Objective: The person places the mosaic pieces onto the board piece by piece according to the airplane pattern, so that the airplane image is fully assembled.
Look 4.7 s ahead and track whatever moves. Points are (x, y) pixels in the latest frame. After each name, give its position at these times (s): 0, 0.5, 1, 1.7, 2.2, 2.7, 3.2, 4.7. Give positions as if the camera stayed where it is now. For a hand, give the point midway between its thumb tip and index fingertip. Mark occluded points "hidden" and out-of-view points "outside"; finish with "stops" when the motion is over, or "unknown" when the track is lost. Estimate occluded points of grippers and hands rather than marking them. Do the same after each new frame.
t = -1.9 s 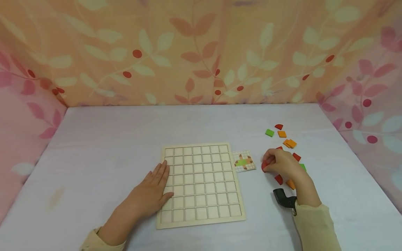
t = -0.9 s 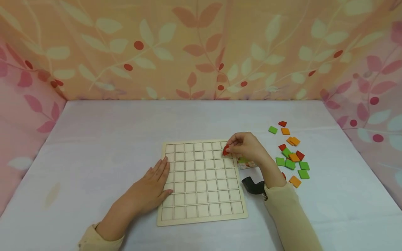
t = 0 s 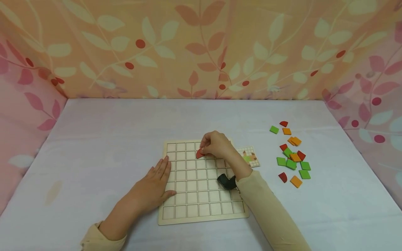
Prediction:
right hand: (200, 151) (201, 154) (211, 150) (279, 163) (299, 181) (294, 185) (295, 185) (298, 181)

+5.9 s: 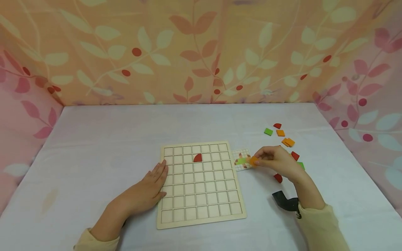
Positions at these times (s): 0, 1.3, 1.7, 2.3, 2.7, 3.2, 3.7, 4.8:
orange square tile: (254, 161) (206, 161) (199, 163) stops
right hand: (254, 163) (206, 161) (199, 162) (196, 164) (196, 165) (197, 166) (197, 164) (263, 162)

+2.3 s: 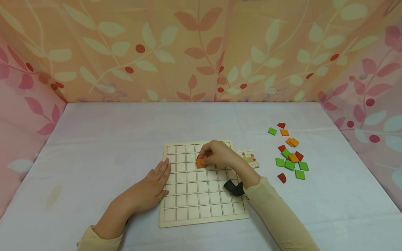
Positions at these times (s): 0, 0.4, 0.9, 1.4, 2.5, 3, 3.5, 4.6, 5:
red quarter-circle tile: (282, 178) (282, 178) (282, 178) (282, 178) (282, 178) (282, 178) (273, 176) (270, 175) (270, 172)
right hand: (199, 163) (199, 164) (200, 165) (200, 163) (267, 162) (284, 174) (274, 174) (273, 176) (271, 173)

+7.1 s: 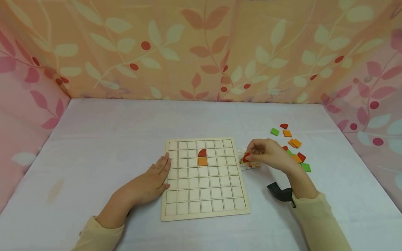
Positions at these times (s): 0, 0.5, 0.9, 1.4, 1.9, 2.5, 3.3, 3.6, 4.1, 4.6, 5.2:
red quarter-circle tile: (246, 158) (237, 154) (225, 153) (209, 157) (188, 170) (183, 174) stops
right hand: (247, 157) (237, 153) (226, 153) (209, 157) (187, 169) (183, 173) (183, 174) (185, 174) (186, 171) (226, 158) (263, 154)

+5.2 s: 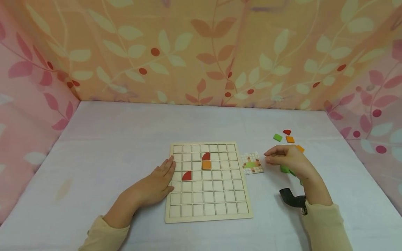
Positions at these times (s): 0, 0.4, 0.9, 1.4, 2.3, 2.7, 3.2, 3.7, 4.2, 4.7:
green square tile: hidden hidden (291, 160) (291, 160) (290, 159) (290, 160) (288, 156) (283, 156) (275, 156) (269, 157)
right hand: (265, 158) (280, 159) (294, 164) (296, 162) (291, 159) (291, 160) (291, 155) (287, 155) (280, 155) (272, 157)

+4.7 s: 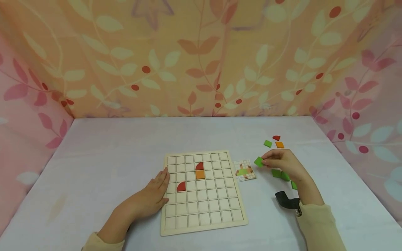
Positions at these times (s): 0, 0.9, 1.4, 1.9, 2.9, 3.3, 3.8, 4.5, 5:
green square tile: (259, 162) (249, 166) (242, 170) (237, 174) (191, 182) stops
right hand: (262, 161) (252, 166) (245, 170) (238, 174) (191, 182) (191, 183) (191, 182) (216, 171) (246, 165)

